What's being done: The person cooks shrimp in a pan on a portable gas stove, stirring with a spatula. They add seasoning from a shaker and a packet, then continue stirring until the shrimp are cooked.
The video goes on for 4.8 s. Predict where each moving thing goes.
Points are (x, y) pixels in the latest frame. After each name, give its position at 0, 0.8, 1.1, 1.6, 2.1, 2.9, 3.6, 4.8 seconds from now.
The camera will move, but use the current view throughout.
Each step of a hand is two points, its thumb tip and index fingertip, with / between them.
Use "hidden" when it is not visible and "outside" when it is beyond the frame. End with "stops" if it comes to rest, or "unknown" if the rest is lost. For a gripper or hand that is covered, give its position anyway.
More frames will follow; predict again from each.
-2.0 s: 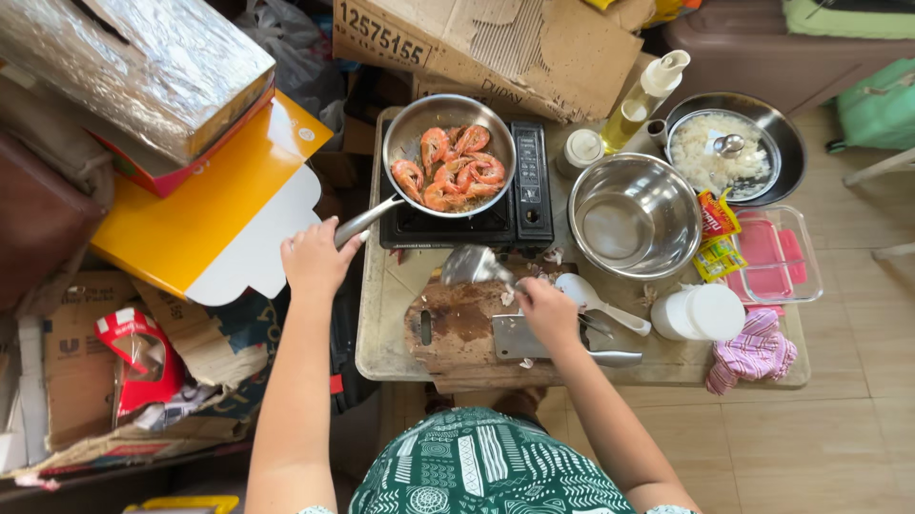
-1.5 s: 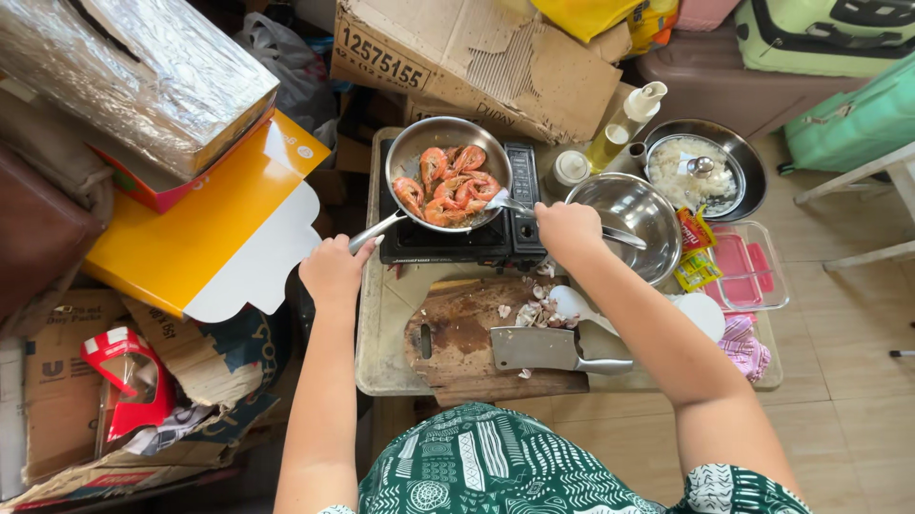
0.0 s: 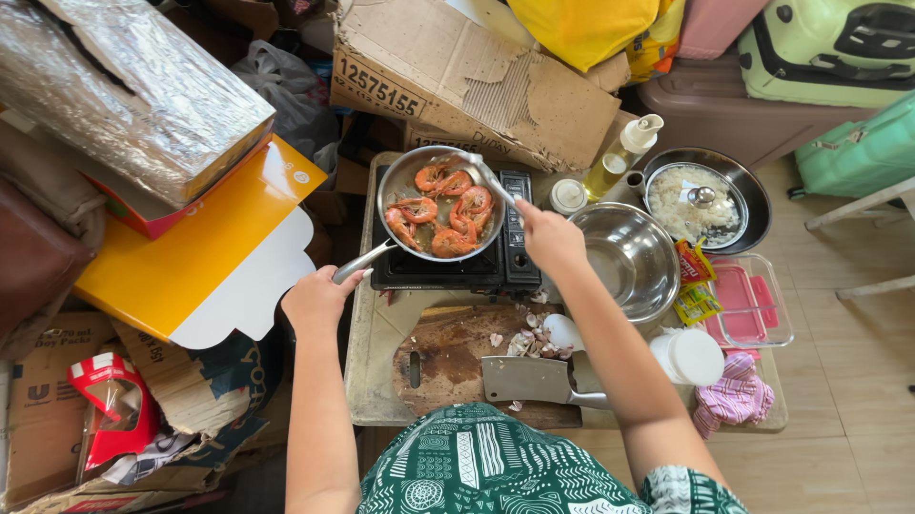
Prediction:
metal spatula: (500, 191) (456, 209) (470, 232) (510, 243) (507, 233) (493, 187) (477, 229) (486, 219)
right hand: (529, 222)/(519, 204) (484, 215)/(482, 226) (506, 252)/(496, 238) (553, 279)/(541, 260) (540, 262)/(530, 246) (518, 212)/(519, 212) (502, 233)/(502, 241) (503, 265)/(503, 250)

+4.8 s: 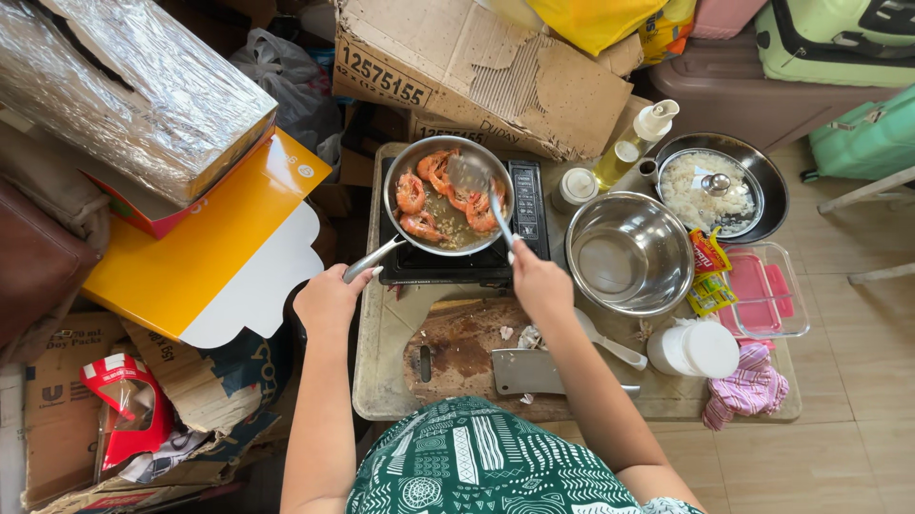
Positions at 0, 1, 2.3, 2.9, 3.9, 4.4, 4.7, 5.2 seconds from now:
metal spatula: (496, 211) (532, 225) (492, 218) (488, 212) (500, 226) (459, 238) (474, 241) (467, 217)
right hand: (515, 258)/(514, 243) (574, 265)/(558, 247) (527, 253)/(513, 233) (522, 249)/(507, 228) (535, 269)/(524, 247) (504, 276)/(490, 256) (511, 278)/(495, 257) (495, 253)/(483, 231)

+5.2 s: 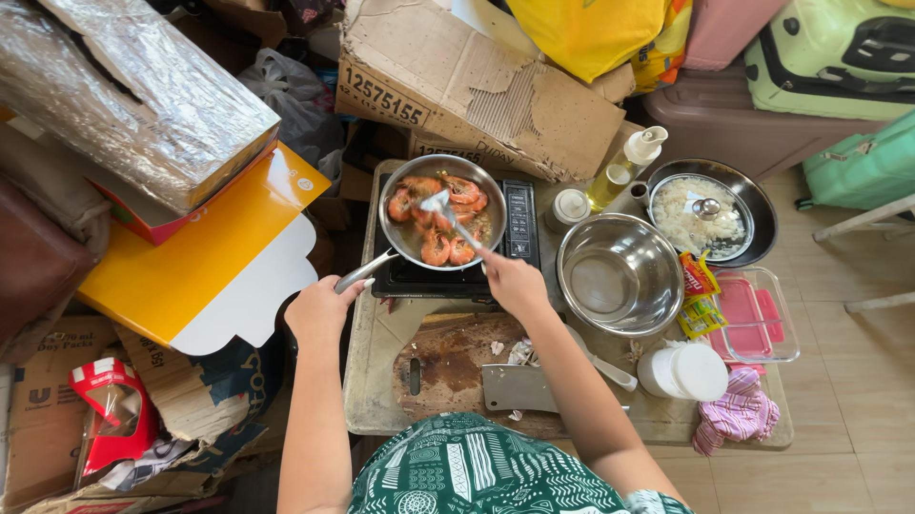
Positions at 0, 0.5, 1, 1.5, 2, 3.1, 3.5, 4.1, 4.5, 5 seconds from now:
metal spatula: (462, 231) (460, 234) (496, 195) (493, 227) (452, 245) (483, 216) (447, 222) (487, 217) (512, 240) (507, 251)
right hand: (488, 267)/(476, 246) (493, 262)/(478, 246) (522, 223)/(516, 215) (521, 223)/(524, 233) (485, 291)/(484, 273) (499, 250)/(497, 232) (471, 256)/(464, 241) (520, 252)/(508, 235) (558, 277)/(543, 259) (551, 281)/(537, 263)

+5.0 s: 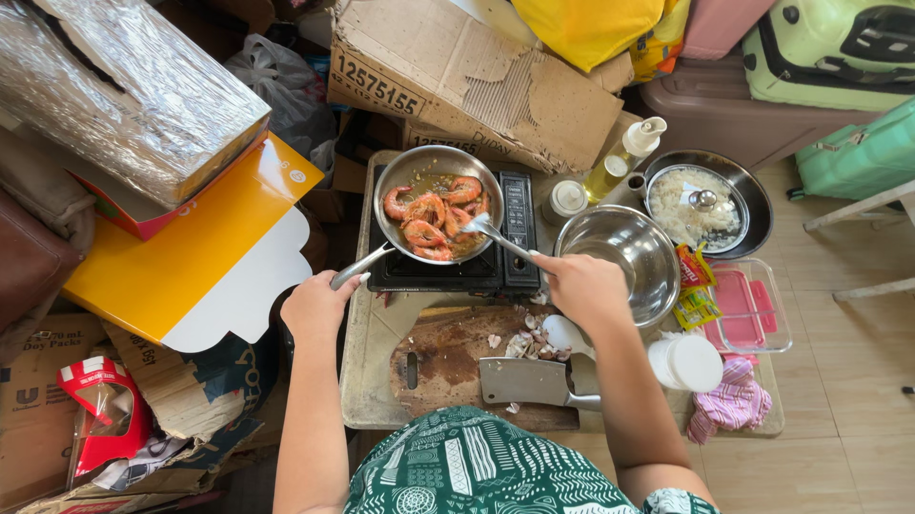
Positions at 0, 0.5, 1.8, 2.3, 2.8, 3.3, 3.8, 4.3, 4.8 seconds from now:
metal spatula: (506, 244) (501, 217) (486, 206) (506, 225) (520, 239) (496, 199) (500, 259) (500, 230) (490, 246)
right hand: (551, 275)/(536, 257) (533, 251)/(523, 236) (524, 246)/(508, 223) (555, 263)/(536, 244) (568, 268)/(548, 251) (527, 241)/(517, 219) (547, 295)/(530, 271) (530, 273)/(522, 250) (528, 289)/(516, 264)

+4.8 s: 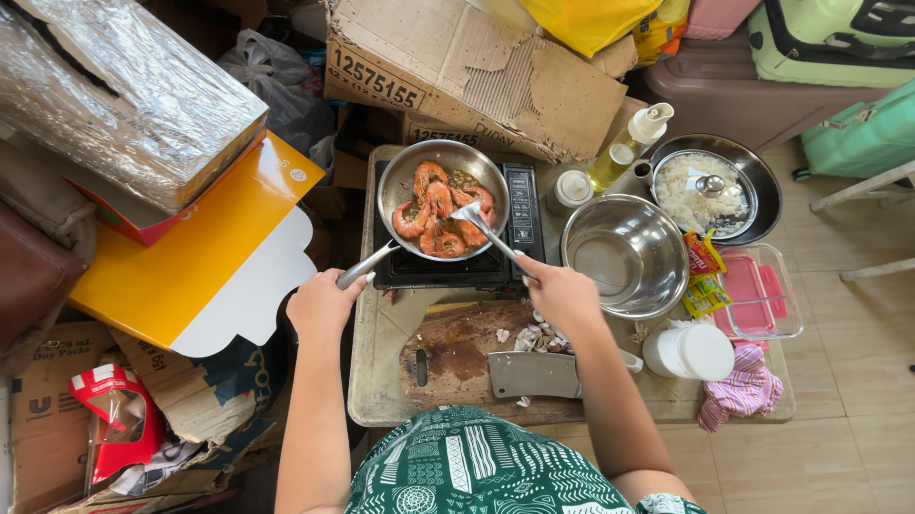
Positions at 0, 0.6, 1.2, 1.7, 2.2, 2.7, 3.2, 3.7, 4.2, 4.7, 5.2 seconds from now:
metal spatula: (493, 238) (476, 216) (518, 214) (501, 207) (487, 192) (522, 242) (502, 249) (513, 211) (508, 185) (505, 202) (465, 221)
right hand: (532, 281)/(520, 256) (510, 259)/(497, 234) (559, 259)/(546, 238) (541, 245)/(523, 221) (522, 229)/(509, 210) (580, 269)/(559, 257) (549, 277)/(535, 263) (543, 247)/(535, 225) (533, 213)/(527, 192) (533, 215)/(533, 217) (508, 251)/(504, 240)

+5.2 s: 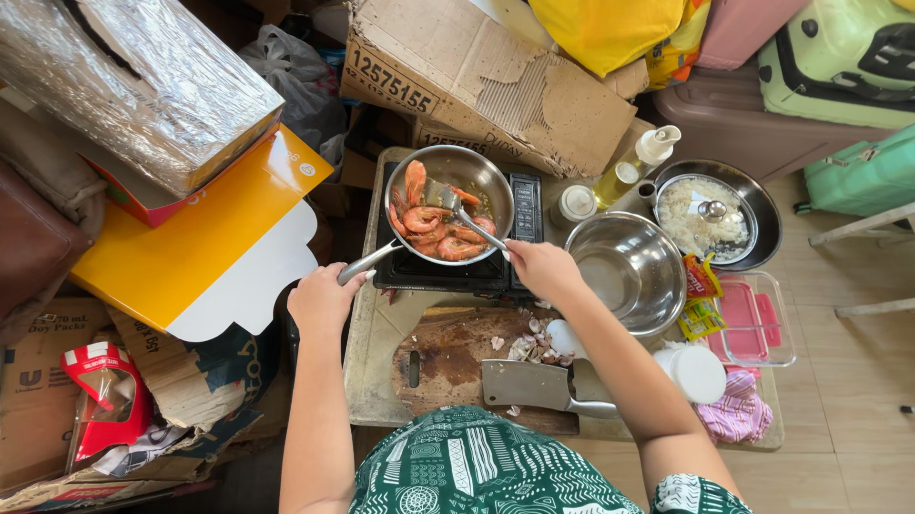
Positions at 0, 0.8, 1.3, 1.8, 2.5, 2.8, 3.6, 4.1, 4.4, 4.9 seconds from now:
metal spatula: (472, 224) (490, 258) (486, 237) (506, 215) (488, 208) (458, 220) (511, 185) (516, 215) (479, 228) (479, 234)
right hand: (512, 256)/(509, 245) (542, 310)/(538, 290) (524, 282)/(520, 265) (543, 257)/(544, 240) (533, 237)/(523, 228) (505, 243)/(491, 236) (539, 211)/(537, 200) (542, 227)/(544, 233) (513, 239)/(508, 243) (518, 285)/(520, 270)

